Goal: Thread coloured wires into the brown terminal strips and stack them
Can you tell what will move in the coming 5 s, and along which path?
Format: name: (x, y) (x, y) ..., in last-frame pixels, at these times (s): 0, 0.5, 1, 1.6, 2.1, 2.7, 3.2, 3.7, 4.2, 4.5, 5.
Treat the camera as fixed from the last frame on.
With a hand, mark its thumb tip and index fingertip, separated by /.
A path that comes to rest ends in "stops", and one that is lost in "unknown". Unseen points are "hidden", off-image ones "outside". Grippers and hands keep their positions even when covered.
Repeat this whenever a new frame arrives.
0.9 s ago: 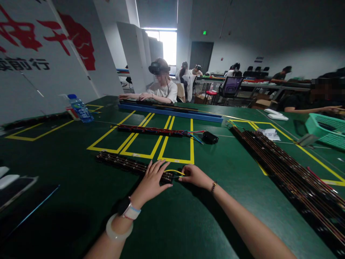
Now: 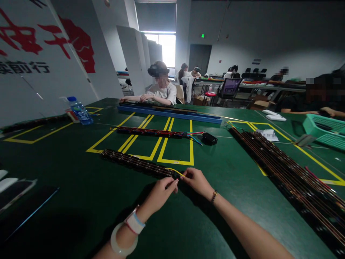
left hand: (177, 182)/(177, 186) (179, 181)/(180, 183) (179, 181)/(182, 183) (179, 181)/(182, 187) (176, 186)/(172, 193) (170, 184)/(167, 165) (170, 177)/(164, 163) (178, 181)/(180, 182) (176, 182)/(178, 184) (176, 182)/(177, 185) (171, 186)/(171, 189)
right hand: (182, 178)/(184, 179) (179, 188)/(178, 186) (189, 184)/(190, 186) (188, 171)/(191, 170) (190, 170)/(192, 172) (180, 185)/(181, 181) (180, 182)/(178, 181) (177, 187)/(177, 187) (185, 173)/(185, 173) (186, 171)/(186, 172) (194, 168)/(191, 167)

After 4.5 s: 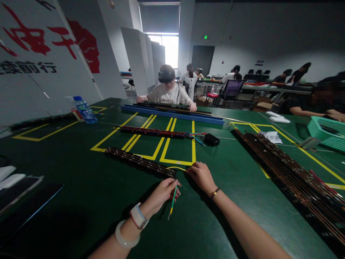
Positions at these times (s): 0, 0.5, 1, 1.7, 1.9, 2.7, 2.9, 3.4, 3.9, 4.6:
left hand: (178, 182)/(179, 185) (173, 185)/(173, 188) (173, 182)/(171, 187) (170, 177)/(171, 180) (172, 178)/(173, 181) (179, 181)/(181, 181) (178, 180)/(181, 182) (180, 183)/(183, 181) (182, 187)/(182, 189) (174, 186)/(168, 192)
right hand: (188, 171)/(188, 172) (196, 168)/(193, 168) (186, 177)/(186, 167) (183, 177)/(184, 176) (184, 176)/(185, 177) (181, 194)/(181, 190) (186, 187)/(185, 188) (190, 170)/(191, 171) (195, 172)/(191, 170) (193, 171)/(191, 169)

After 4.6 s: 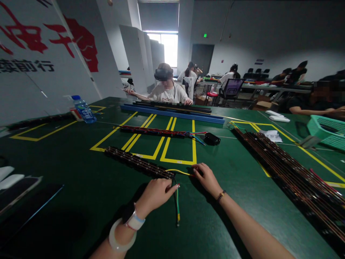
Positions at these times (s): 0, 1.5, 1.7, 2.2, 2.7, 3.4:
short brown terminal strip with yellow and green wires: (139, 163) (153, 136) (153, 136) (147, 136) stops
long brown terminal strip with blue and green wires: (279, 178) (279, 178) (279, 178) (279, 178) (279, 178) (296, 187)
left hand: (175, 185)/(169, 192) (166, 172)/(166, 181) stops
right hand: (194, 170)/(192, 168) (182, 143)/(183, 139) (181, 142)/(182, 137) (173, 143)/(174, 137) (201, 152)/(199, 144) (292, 192)/(310, 199)

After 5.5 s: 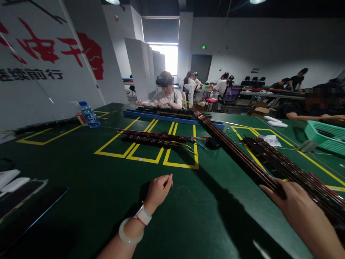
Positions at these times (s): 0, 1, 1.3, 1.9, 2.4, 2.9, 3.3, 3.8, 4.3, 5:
long brown terminal strip with blue and green wires: hidden (134, 164) (125, 162) (136, 164) (121, 162) (125, 160) stops
left hand: (173, 177)/(173, 186) (146, 182)/(147, 172) (150, 175)/(149, 170) (168, 176)/(168, 171) (180, 186)/(180, 189) (194, 188)/(196, 194) (192, 179)/(195, 181) (195, 180)/(197, 183) (195, 181)/(198, 186) (197, 184)/(197, 188)

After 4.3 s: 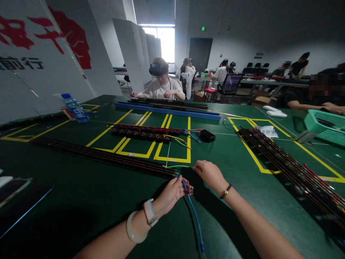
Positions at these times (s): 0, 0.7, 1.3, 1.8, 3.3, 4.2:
left hand: (184, 176)/(187, 181) (186, 179)/(187, 183) (181, 178)/(181, 189) (185, 181)/(186, 183) (183, 178)/(186, 182) (182, 181)/(179, 192)
right hand: (195, 169)/(197, 171) (192, 183)/(195, 181) (189, 177)/(190, 167) (188, 183)/(189, 183) (194, 174)/(200, 176) (195, 173)/(198, 173)

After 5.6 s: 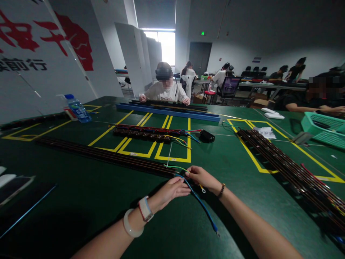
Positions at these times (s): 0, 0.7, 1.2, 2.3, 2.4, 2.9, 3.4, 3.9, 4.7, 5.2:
left hand: (185, 180)/(186, 181) (183, 179)/(185, 179) (185, 176)/(186, 180) (187, 179)/(188, 184) (189, 182)/(187, 187) (182, 186)/(180, 192) (178, 181)/(179, 187) (183, 177)/(185, 178) (184, 172)/(185, 176) (186, 174)/(188, 179)
right hand: (185, 175)/(187, 176) (186, 183)/(185, 183) (184, 190)/(187, 186) (192, 169)/(193, 168) (193, 169)/(193, 168) (190, 172)/(190, 168) (183, 186)/(184, 171) (186, 179)/(186, 179) (184, 188)/(186, 182) (199, 173)/(201, 176)

